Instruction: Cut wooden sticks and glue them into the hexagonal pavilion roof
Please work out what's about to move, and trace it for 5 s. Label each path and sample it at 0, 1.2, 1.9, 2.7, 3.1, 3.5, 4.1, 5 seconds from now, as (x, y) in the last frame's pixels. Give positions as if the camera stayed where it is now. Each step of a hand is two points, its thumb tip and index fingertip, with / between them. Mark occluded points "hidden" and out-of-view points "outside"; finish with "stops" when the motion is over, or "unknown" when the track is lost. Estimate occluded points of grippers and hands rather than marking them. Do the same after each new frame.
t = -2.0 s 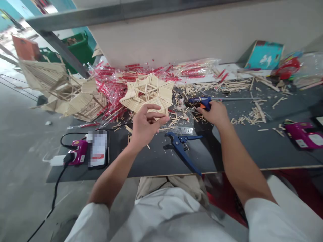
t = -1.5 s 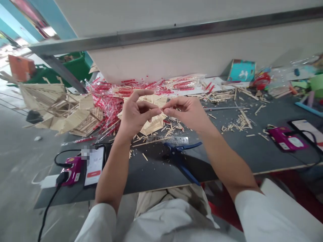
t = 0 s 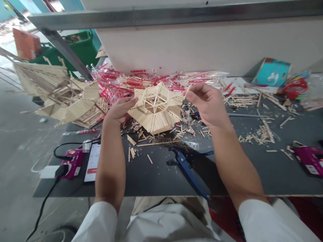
hexagonal wooden stick pavilion roof: (156, 107) (164, 111) stops
short wooden stick: (187, 92) (174, 114) (172, 115) stops
left hand: (141, 99)/(140, 102) (150, 110)/(148, 97) stops
right hand: (184, 94)/(188, 93) (181, 115)/(176, 118) (181, 116)/(174, 117) (181, 116)/(175, 116) (181, 115)/(175, 115) (180, 115)/(174, 113) stops

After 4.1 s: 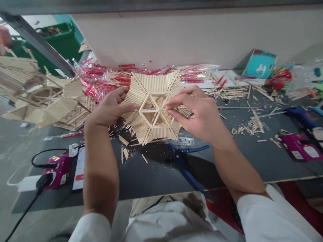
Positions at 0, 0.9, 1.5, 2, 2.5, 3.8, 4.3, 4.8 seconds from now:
hexagonal wooden stick pavilion roof: (154, 108) (155, 108) (156, 108) (155, 107) (158, 112) (166, 113) stops
short wooden stick: (163, 110) (162, 110) (168, 109) (166, 101) (167, 100) (171, 98) stops
left hand: (141, 109)/(141, 88) (139, 107)/(140, 91) (139, 106)/(139, 90) (140, 102)/(137, 93) (138, 100)/(133, 94) (171, 100)/(172, 102) stops
right hand: (172, 109)/(165, 106) (170, 109)/(166, 106) (174, 119)/(174, 93) (170, 103)/(171, 100) (173, 105)/(169, 102) (170, 95)/(174, 104) (172, 92)/(176, 105) (174, 93)/(177, 104)

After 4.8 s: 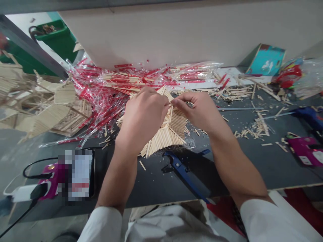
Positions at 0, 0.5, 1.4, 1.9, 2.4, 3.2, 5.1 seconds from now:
left hand: (167, 106)/(169, 109) (169, 107)/(171, 109) (153, 107)/(153, 108) (155, 109)/(157, 110) (155, 109)/(157, 110) (157, 114)/(162, 109) (101, 106)/(101, 99)
right hand: (171, 100)/(175, 110) (178, 95)/(186, 107) (163, 108)/(159, 109) (162, 109)/(159, 111) (161, 108)/(159, 112) (177, 88)/(177, 95) unknown

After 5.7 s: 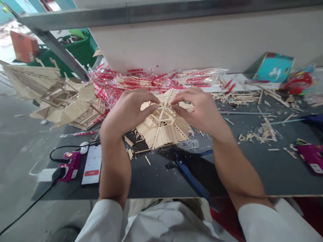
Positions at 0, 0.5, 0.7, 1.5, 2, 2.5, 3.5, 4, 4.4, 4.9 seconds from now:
hexagonal wooden stick pavilion roof: (163, 119) (163, 119) (163, 119) (163, 119) (163, 119) (161, 115) (168, 97) (163, 100) (161, 101) (159, 105)
left hand: (158, 106)/(160, 105) (162, 106)/(163, 106) (162, 107)/(164, 107) (161, 105)/(162, 105) (143, 98)/(146, 99) (138, 108)/(136, 106) (142, 92)/(143, 84) (142, 93)/(139, 97) (142, 92)/(141, 95) (142, 93)/(143, 96)
right hand: (173, 106)/(170, 107) (169, 107)/(166, 108) (168, 107)/(165, 108) (169, 105)/(169, 104) (220, 69)/(219, 93) (185, 106)/(186, 98) (191, 98)/(197, 80) (186, 100)/(192, 84) (182, 102)/(189, 87) (181, 102)/(185, 94)

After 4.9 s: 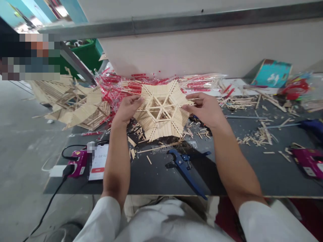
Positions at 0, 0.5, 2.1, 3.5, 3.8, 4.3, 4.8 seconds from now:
left hand: (146, 99)/(147, 101) (149, 105)/(148, 108) unknown
right hand: (180, 108)/(185, 100) (184, 100)/(186, 104) (173, 102)/(180, 106) (171, 107)/(179, 104) (171, 106)/(176, 106) (174, 104)/(176, 109) (198, 138)/(195, 140)

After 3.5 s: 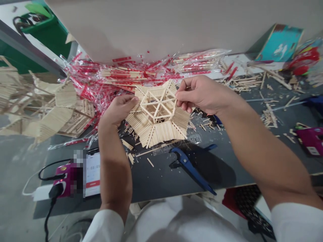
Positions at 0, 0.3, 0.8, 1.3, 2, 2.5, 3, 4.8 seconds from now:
long thin wooden stick: (156, 149) (156, 149) (156, 149) (156, 149) (156, 149) (164, 148) (165, 146) (184, 166)
blue-handled cutter: (190, 165) (190, 165) (190, 165) (190, 165) (190, 165) (191, 169) (198, 165) (210, 166)
small metal ruler: (182, 143) (182, 143) (182, 143) (182, 143) (176, 145) (177, 148) stops
left hand: (141, 100)/(140, 104) (140, 100)/(141, 104) (130, 100)/(129, 96) (139, 186)/(143, 179) (147, 170)/(149, 168) (147, 161)/(147, 156) (143, 157)/(146, 156) (145, 181)/(160, 176)
right hand: (170, 101)/(181, 95) (170, 100)/(178, 100) (175, 97)/(177, 102) (205, 134)/(201, 135) (193, 143)/(194, 145) (185, 181)/(183, 155) (199, 173)/(196, 157) unknown

